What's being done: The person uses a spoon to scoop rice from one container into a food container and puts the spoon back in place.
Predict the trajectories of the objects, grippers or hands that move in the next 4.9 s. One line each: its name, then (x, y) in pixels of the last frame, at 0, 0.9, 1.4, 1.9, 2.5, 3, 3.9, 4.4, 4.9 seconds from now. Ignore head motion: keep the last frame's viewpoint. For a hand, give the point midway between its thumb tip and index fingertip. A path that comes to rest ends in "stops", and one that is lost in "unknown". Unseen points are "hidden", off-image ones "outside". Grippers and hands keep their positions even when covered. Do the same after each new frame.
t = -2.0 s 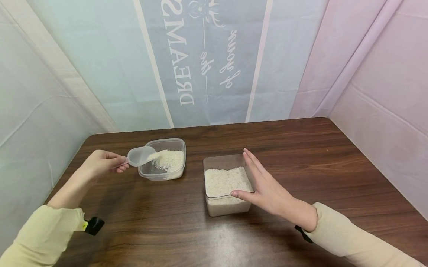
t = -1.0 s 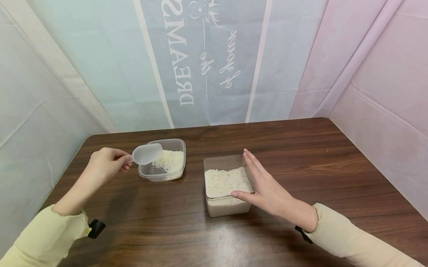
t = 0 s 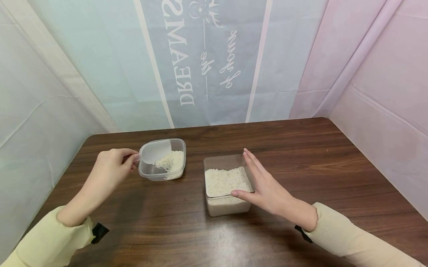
translucent plastic scoop: (155, 151) (169, 148) (176, 147) (185, 147) (194, 152) (199, 155) (207, 159) (212, 160) (217, 163)
left hand: (139, 156) (149, 153) (156, 151) (164, 151) (172, 154) (180, 156) (188, 158) (194, 158) (205, 160)

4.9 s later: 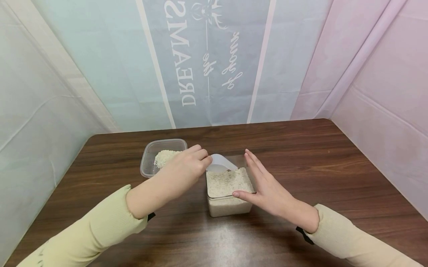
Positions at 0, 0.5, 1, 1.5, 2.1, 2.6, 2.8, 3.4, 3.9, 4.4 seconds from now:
translucent plastic scoop: (219, 164) (220, 167) (219, 171) (218, 175) (220, 178) (221, 179) (221, 179) (224, 180) stops
left hand: (207, 162) (210, 165) (209, 168) (204, 171) (210, 172) (210, 174) (213, 174) (215, 177) stops

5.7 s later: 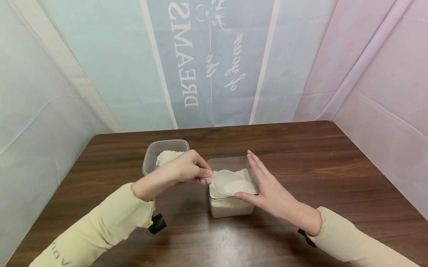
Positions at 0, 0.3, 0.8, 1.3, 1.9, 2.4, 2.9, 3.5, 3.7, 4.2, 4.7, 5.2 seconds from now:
translucent plastic scoop: (230, 183) (229, 183) (227, 180) (225, 175) (222, 170) (216, 165) (208, 160) (198, 155) (193, 155) (184, 153) (175, 153) (167, 154)
left hand: (215, 178) (213, 179) (208, 176) (204, 173) (199, 170) (194, 167) (184, 163) (174, 160) (169, 159) (160, 158) (153, 159) (145, 162)

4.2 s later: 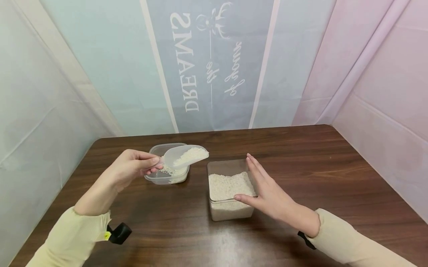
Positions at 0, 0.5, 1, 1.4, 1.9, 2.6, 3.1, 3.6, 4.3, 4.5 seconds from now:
translucent plastic scoop: (185, 156) (176, 157) (168, 157) (164, 160) (159, 163) (153, 166) (149, 170) (147, 171) stops
left hand: (162, 162) (155, 163) (147, 165) (142, 167) (137, 170) (134, 174) (128, 177) (126, 177) stops

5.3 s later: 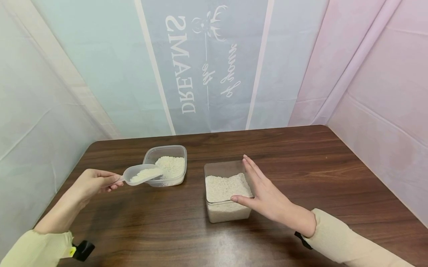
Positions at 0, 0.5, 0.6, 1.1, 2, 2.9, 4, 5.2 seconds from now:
translucent plastic scoop: (141, 174) (140, 174) (140, 175) (139, 175) (139, 173) (139, 169) (151, 161) (171, 156)
left hand: (120, 181) (119, 181) (118, 181) (118, 180) (120, 179) (122, 174) (132, 164) (151, 157)

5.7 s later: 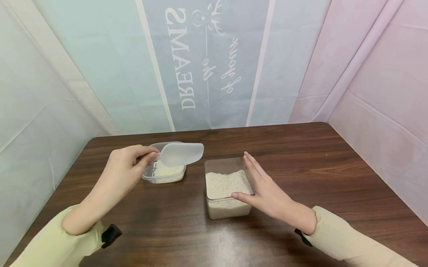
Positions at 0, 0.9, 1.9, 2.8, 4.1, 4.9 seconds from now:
translucent plastic scoop: (180, 154) (198, 164) (212, 165) (219, 170) (222, 178) (224, 183)
left hand: (159, 156) (180, 162) (196, 163) (207, 168) (212, 174) (217, 179)

